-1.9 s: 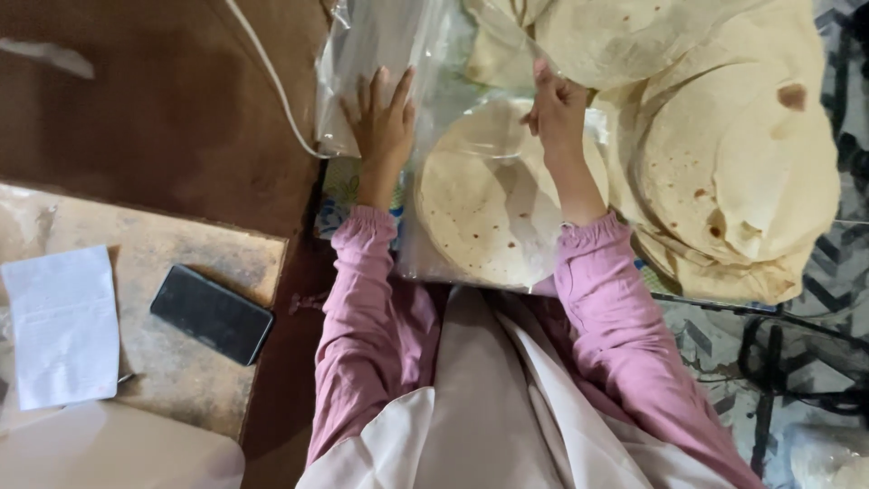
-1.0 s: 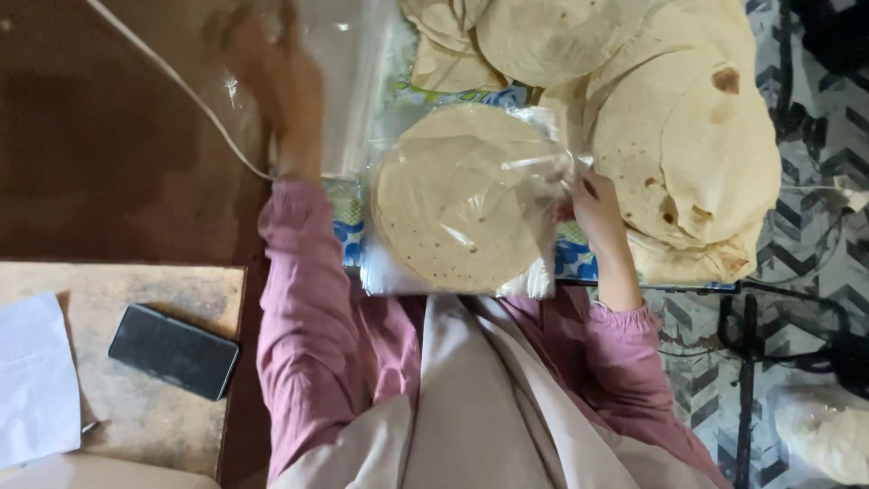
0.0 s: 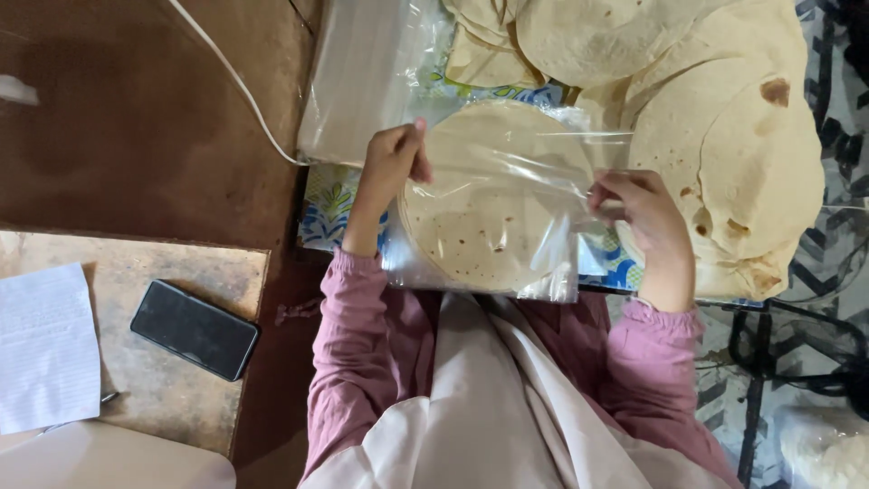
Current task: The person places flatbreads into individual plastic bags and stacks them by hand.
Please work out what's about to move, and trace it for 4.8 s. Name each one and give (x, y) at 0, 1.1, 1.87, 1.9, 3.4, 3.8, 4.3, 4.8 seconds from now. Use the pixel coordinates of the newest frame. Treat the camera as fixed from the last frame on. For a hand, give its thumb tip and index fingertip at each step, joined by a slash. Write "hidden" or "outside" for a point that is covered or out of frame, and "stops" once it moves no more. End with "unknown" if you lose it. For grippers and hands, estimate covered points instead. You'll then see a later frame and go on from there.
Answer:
round flatbread with a large brown patch: (724, 160) (724, 160) (724, 160) (724, 160) (632, 160) (543, 273) (492, 194) (494, 193)
left hand: (420, 125)/(423, 156) (407, 203)/(379, 163) (441, 211)/(446, 170) (452, 215)/(454, 170) (527, 255)/(488, 172) (461, 249)/(461, 253) (427, 203)/(412, 219) (417, 203)/(395, 216)
right hand: (606, 173)/(596, 189) (581, 228)/(600, 168) (573, 231)/(605, 177) (574, 221)/(607, 172) (673, 213)/(663, 222) (636, 207)/(629, 190) (571, 175)/(569, 173) (594, 172)/(610, 154)

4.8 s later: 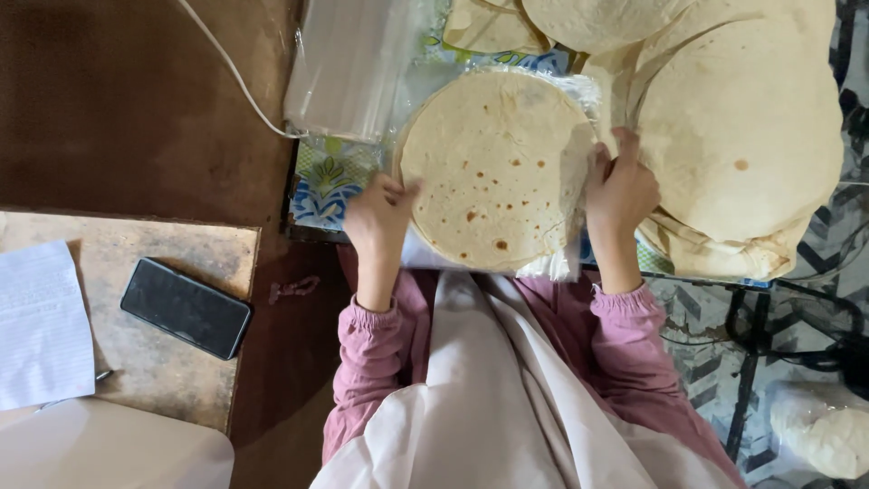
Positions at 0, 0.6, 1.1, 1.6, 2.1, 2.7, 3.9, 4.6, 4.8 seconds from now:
clear plastic bag: hidden (359, 89) (507, 272) (600, 193) (553, 190) (480, 158) (502, 164) (494, 173) (493, 176)
left hand: (416, 179)/(393, 194) (392, 107)/(387, 103) (487, 300)/(475, 259) (379, 118)/(373, 84) (580, 307)/(544, 178) (386, 88)/(382, 82) (459, 181)/(430, 128) (425, 234)/(402, 211) (408, 235)/(396, 222)
right hand: (603, 148)/(620, 129) (506, 206)/(518, 153) (564, 256)/(557, 247) (622, 165)/(621, 156) (575, 147)/(597, 111) (566, 174)/(573, 136) (582, 192)/(592, 153) (575, 241)/(577, 186) (570, 248)/(564, 204)

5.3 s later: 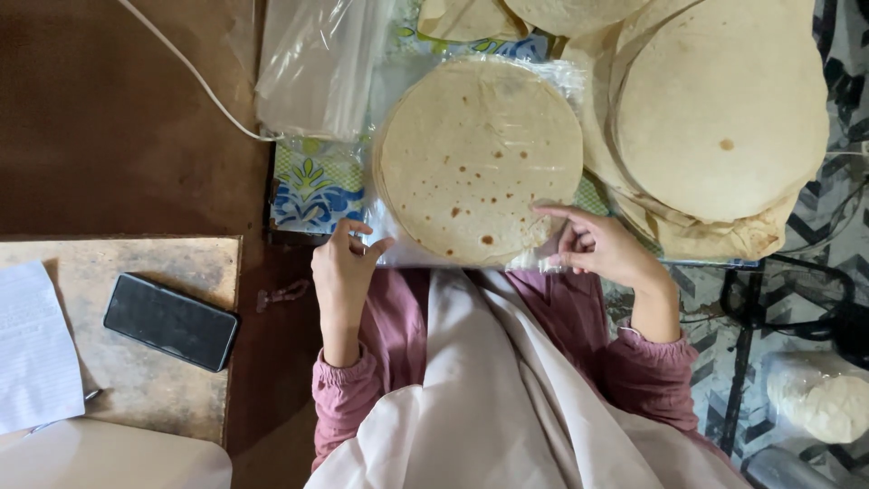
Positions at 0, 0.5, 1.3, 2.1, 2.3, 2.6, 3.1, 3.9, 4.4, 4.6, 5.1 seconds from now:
pale floppy flatbread: (573, 12) (573, 12) (573, 12) outside outside outside outside stops
round flatbread with a few spots: (721, 110) (721, 110) (721, 110) (721, 110) (721, 110) (721, 110) (721, 110) (762, 110) (762, 114) (733, 156) (625, 314)
left hand: (389, 240)/(361, 230) (476, 179)/(456, 126) (496, 189)/(467, 112) (489, 188)/(463, 117) (487, 188)/(462, 116) (491, 190)/(467, 119) (501, 206)/(473, 120) (484, 185)/(468, 129) (464, 199)/(454, 155) (460, 208)/(453, 170) (542, 317)/(535, 184)
right hand: (553, 264)/(535, 209) (502, 177)/(501, 137) (762, 24)/(791, 6) outside outside (449, 35)/(449, 9) (663, 123)/(722, 69) (662, 170)/(672, 151) (822, 164)/(833, 166) unknown

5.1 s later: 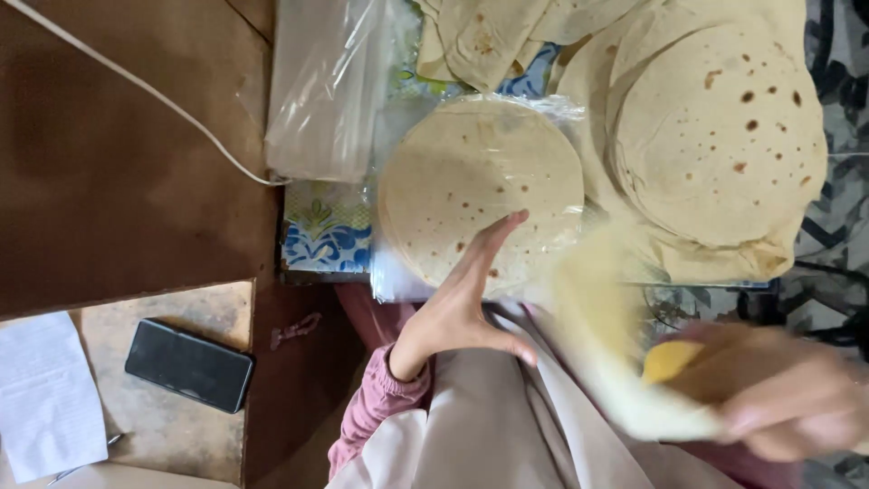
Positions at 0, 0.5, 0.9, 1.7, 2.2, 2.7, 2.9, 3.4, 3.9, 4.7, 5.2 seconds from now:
round flatbread with a few spots: (611, 346) (479, 188) (467, 186) (470, 191) (462, 186) stops
clear plastic bag: hidden hidden hidden hidden (319, 124) (422, 210) (466, 280) (491, 262) (486, 215) (617, 163) (547, 307)
left hand: (531, 351)/(517, 224) (394, 185)/(399, 181) (405, 190)/(398, 183) (394, 203)/(376, 193) (335, 157)/(308, 142) (460, 237)/(442, 250) (496, 311)/(447, 287) (395, 251)/(389, 246) (477, 200)/(466, 150) (459, 165)/(427, 66) (468, 293)/(464, 272)
right hand: (774, 387)/(747, 378) (575, 150)/(582, 135) (547, 173)/(552, 166) (549, 181)/(568, 149) (548, 185)/(569, 142) (468, 319)/(463, 225) (490, 321)/(479, 283) (610, 212)/(600, 209) (535, 123)/(541, 155) (667, 149)/(652, 182) (683, 250)/(676, 275)

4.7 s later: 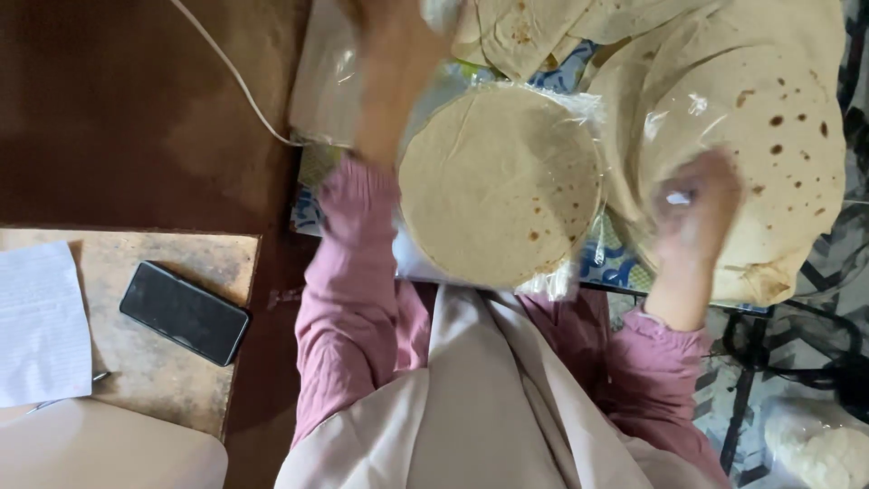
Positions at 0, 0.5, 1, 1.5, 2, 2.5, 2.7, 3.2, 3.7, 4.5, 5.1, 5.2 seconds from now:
clear plastic bag: (659, 170) (585, 309) (496, 175) (528, 215) (501, 175) (494, 158) (496, 162) (504, 158) (515, 160) stops
left hand: (498, 150)/(484, 39) (498, 286)/(494, 263) (428, 84)/(417, 107) (431, 207)/(408, 137) (407, 166)/(410, 108) (400, 163)/(383, 134) (405, 170)/(390, 140) (398, 182)/(378, 143) (516, 209)/(486, 136) (495, 203)/(495, 156) (461, 267)/(448, 189) (462, 272)/(453, 210)
right hand: (709, 162)/(687, 194) (738, 269)/(720, 293) (595, 97)/(607, 113) (624, 188)/(644, 121) (588, 157)/(592, 98) (585, 167)/(598, 130) (593, 165)/(604, 132) (581, 164)/(603, 130) (510, 217)/(537, 136) (533, 186)/(548, 140) (707, 118)/(765, 78) (755, 86)/(802, 55)

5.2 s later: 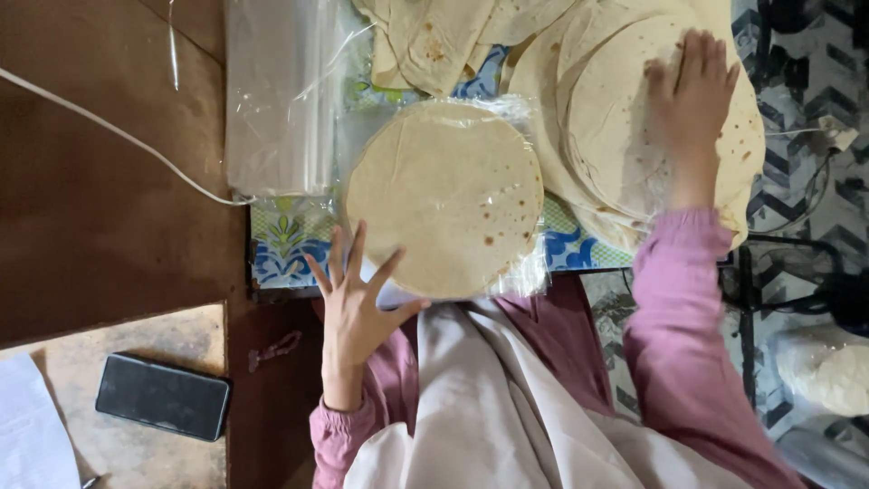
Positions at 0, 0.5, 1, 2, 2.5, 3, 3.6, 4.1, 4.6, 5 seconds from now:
round flatbread with many dark spots: (665, 120) (665, 120) (665, 120) (651, 125) (650, 123) (649, 123) (640, 134) (698, 142) (614, 335) (579, 300)
left hand: (426, 304)/(401, 247) (426, 301)/(427, 283) (418, 299)/(421, 294) (446, 236)/(420, 188) (445, 234)/(420, 186) (444, 234)/(418, 186) (442, 237)/(415, 187) (444, 241)/(417, 191) (523, 339)/(498, 250) (449, 310)/(444, 271)
right hand: (656, 65)/(689, 28) (681, 39)/(688, 10) (677, 46)/(681, 16) (697, 40)/(700, 44) (709, 42)/(715, 44) (729, 63)/(723, 55) (704, 85)/(730, 82) (644, 186)/(642, 178) (684, 334)/(681, 326) (690, 208)/(697, 178)

